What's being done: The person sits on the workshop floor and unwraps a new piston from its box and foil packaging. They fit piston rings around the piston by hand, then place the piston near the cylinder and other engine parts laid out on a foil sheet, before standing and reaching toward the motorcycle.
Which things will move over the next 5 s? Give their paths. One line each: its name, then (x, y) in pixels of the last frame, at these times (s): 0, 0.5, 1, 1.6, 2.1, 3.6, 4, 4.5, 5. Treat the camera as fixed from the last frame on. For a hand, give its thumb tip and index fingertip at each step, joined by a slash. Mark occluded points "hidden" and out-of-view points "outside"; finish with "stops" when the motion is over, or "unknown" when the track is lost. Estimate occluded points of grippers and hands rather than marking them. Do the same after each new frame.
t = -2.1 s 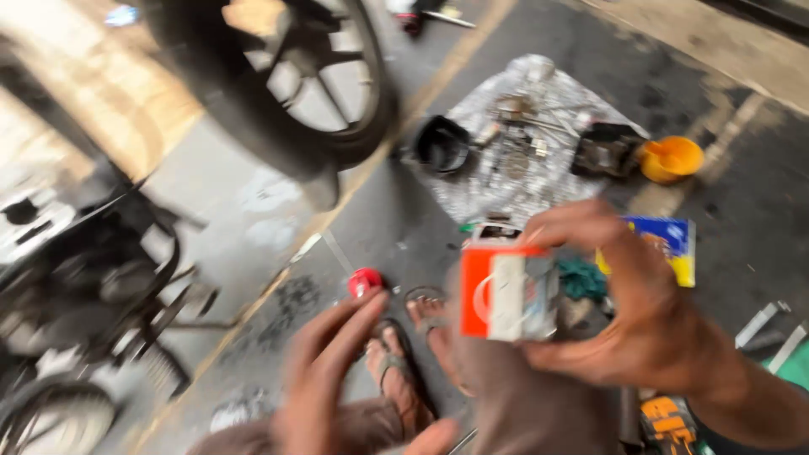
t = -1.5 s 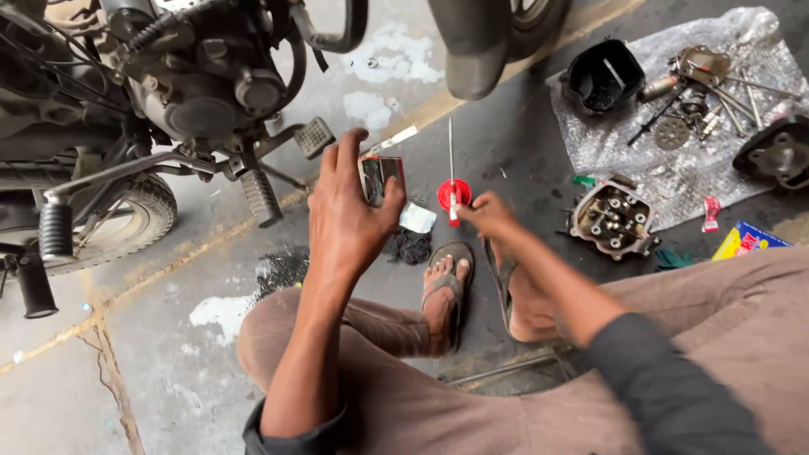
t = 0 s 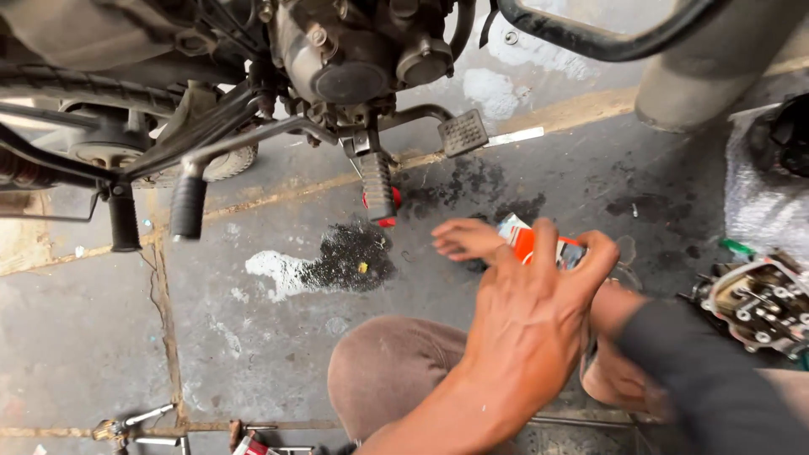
orange and white cardboard box: (544, 248) (677, 329) (666, 328) (643, 342) (663, 345) (644, 337) (668, 338) (680, 334) (669, 333)
silver metal piston: hidden hidden hidden hidden hidden (648, 344) (669, 342) (685, 341) (671, 337)
left hand: (573, 294)/(593, 238) (681, 378)/(735, 340) (654, 372)/(715, 336) (640, 338)/(639, 307) (636, 340)/(655, 306) (642, 372)/(663, 311) (629, 364)/(684, 329) (666, 377)/(666, 310) (671, 387)/(660, 294)
right hand: (508, 195)/(466, 204) (737, 320)/(662, 290) (692, 325)/(668, 301) (666, 317)/(644, 299) (686, 315)/(645, 299) (672, 328)/(642, 304) (718, 329)/(666, 298) (746, 340)/(689, 301) (736, 340)/(682, 299)

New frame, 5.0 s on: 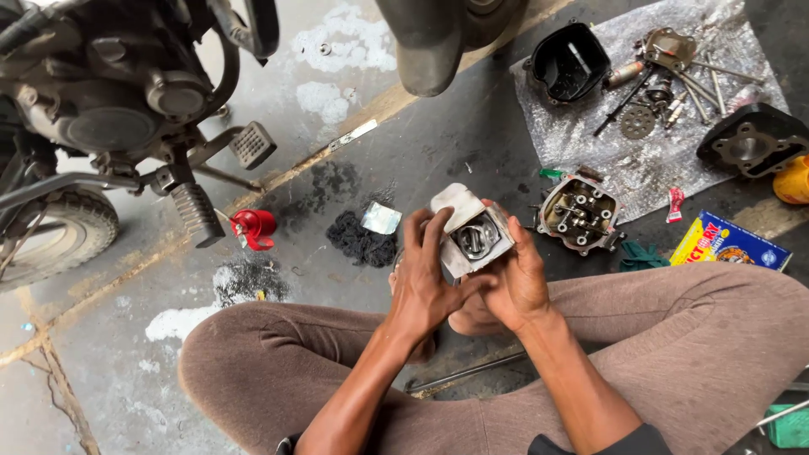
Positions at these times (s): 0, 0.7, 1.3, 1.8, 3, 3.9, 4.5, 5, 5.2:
orange and white cardboard box: (474, 235) (487, 246) (524, 260) (531, 222) (516, 191) (541, 197) (521, 198) (514, 196) (515, 194)
silver metal piston: (477, 238) (494, 252) (524, 268) (624, 177) (639, 158) (589, 151) (597, 150) (607, 149) (607, 149)
red and silver foil packet: hidden hidden hidden (527, 224) (515, 190) (539, 193) hidden hidden hidden
small steel piston pin: (475, 239) hidden hidden hidden hidden (605, 135) (638, 147) stops
left hand: (490, 278)/(448, 207) (484, 277)/(494, 230) (512, 283)/(534, 243) (513, 247)/(525, 199) (510, 220)/(503, 169) (527, 225)/(528, 171) (523, 243)/(522, 182) (518, 237)/(521, 183) (516, 242)/(523, 189)
right hand: (519, 218)/(484, 203) (543, 269)/(513, 254) (570, 296)/(549, 280) (650, 189)/(635, 176) (640, 169)/(641, 153) (596, 140)/(597, 132) (545, 195)/(544, 188) (534, 198)/(536, 186) (534, 202)/(533, 187)

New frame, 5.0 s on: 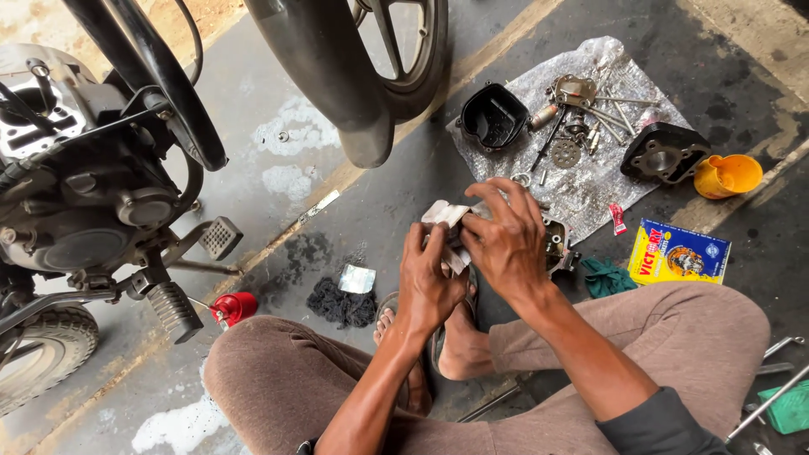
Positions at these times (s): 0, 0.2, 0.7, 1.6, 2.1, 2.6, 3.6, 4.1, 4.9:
orange and white cardboard box: (449, 235) (449, 234) (447, 230) (445, 232) (453, 234) (450, 239) (451, 245) (422, 257) (386, 269)
red and silver foil packet: hidden hidden hidden hidden (547, 195) (576, 192) (569, 200) (554, 205) (471, 247)
left hand: (461, 270)/(451, 224) (460, 275)/(453, 229) (459, 269)/(448, 229) (457, 264)/(446, 225) (454, 262)/(437, 225) (454, 263)/(436, 226) (450, 271)/(437, 230) (411, 278)/(409, 241) (473, 258)/(466, 242)
right hand: (467, 234)/(467, 224) (470, 237)/(466, 224) (466, 243)/(464, 226) (463, 244)/(462, 237) (569, 199)/(558, 190) (578, 199)/(579, 175) (582, 196)/(583, 183) (564, 199)/(568, 190) (490, 240)/(494, 233)

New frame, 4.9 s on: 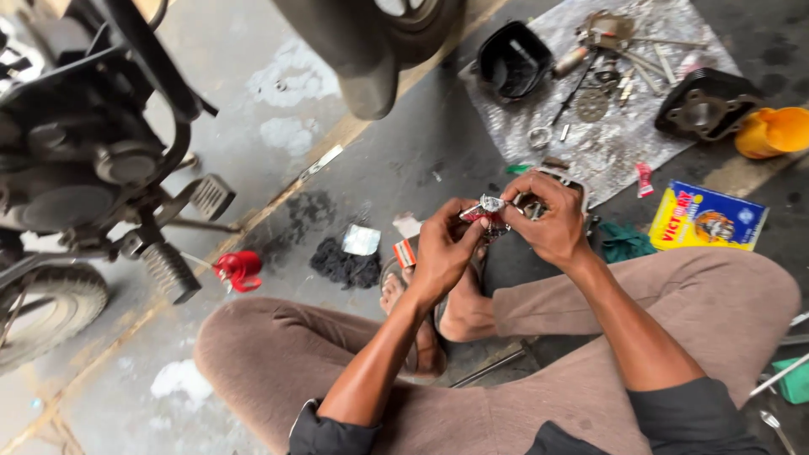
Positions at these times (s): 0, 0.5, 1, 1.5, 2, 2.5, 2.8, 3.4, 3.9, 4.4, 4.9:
silver metal piston: (538, 136) (538, 136) (538, 136) (538, 136) (538, 136) (538, 136) (538, 136) (538, 136) (525, 136) (499, 179) (483, 200)
red and silver foil packet: (485, 212) (478, 215) (480, 219) (482, 220) (458, 214) (462, 207) (465, 201) (582, 144) stops
left hand: (487, 224)/(481, 207) (469, 219)/(469, 218) (469, 220)/(470, 213) (474, 225)/(471, 213) (448, 215)/(442, 212) (461, 224)/(457, 222) (465, 227)/(460, 221) (455, 216)/(449, 214) (445, 206)/(439, 204) (460, 181)/(475, 175) (481, 225)/(465, 182)
right hand: (507, 205)/(512, 197) (484, 217)/(490, 190) (496, 206)/(485, 199) (499, 200)/(490, 201) (472, 227)/(467, 216) (474, 217)/(468, 217) (478, 208)/(474, 208) (592, 142)/(599, 126) (519, 149)/(533, 123) (503, 202)/(510, 161) (476, 240)/(507, 180)

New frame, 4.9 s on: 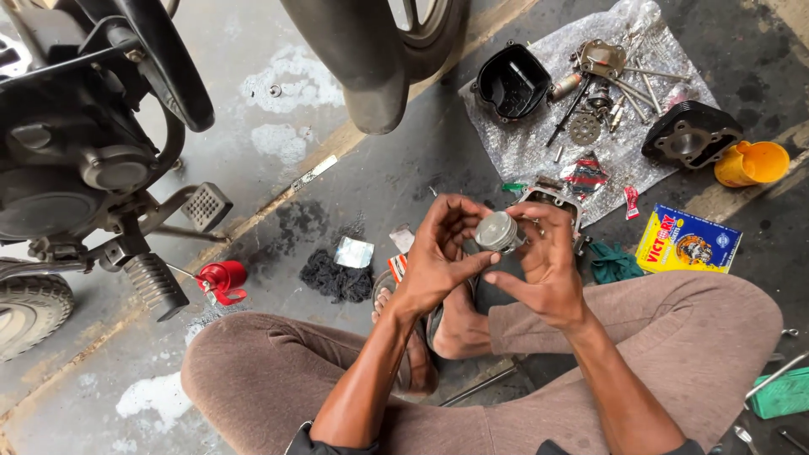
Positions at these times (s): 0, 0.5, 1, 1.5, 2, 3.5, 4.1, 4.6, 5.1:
orange and white cardboard box: (399, 260) (399, 260) (412, 259) (389, 211) (346, 217) (418, 228) (458, 260) (453, 267) (413, 263)
silver metal piston: (498, 233) (503, 247) (550, 203) (575, 202) (565, 200) (497, 235) (481, 299) (475, 299) (469, 299)
left hand: (496, 258)/(479, 212) (492, 270)/(488, 228) (415, 247)/(409, 203) (396, 239)/(370, 193) (364, 249)/(302, 204) (418, 269)/(413, 218) (456, 293)/(445, 230) (424, 257)/(430, 259) (393, 248)/(402, 252)
right hand: (490, 272)/(525, 214) (505, 267)/(517, 226) (557, 218)/(556, 193) (582, 214)/(592, 195) (572, 212)/(583, 191) (524, 235)/(507, 215) (467, 262)/(453, 275) (458, 273)/(445, 281) (440, 319)/(432, 268)

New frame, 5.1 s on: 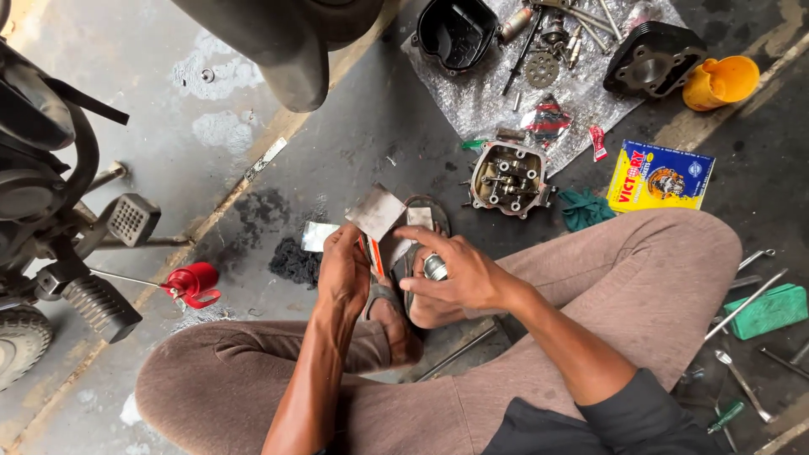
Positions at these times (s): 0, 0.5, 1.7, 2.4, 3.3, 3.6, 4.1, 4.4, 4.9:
orange and white cardboard box: (382, 238) (394, 241) (359, 218) (363, 229) (318, 232) stops
silver metal piston: (435, 267) hidden (463, 210) (459, 203) (455, 202) (456, 209) (424, 226) stops
left hand: (358, 225)/(367, 228) (365, 226)/(386, 225) (326, 213)/(348, 198) (350, 226)/(339, 227) (397, 211)/(396, 210) (389, 211)/(390, 209) (422, 244)/(424, 208) (425, 256)/(428, 208) (422, 261)/(427, 209)
right hand: (406, 291)/(394, 240) (409, 279)/(406, 239) (505, 166)/(454, 178) (485, 181)/(442, 188) (443, 228)/(450, 174) (442, 235)/(449, 181) (432, 238)/(429, 203) (437, 238)/(435, 210) (435, 242)/(440, 217)

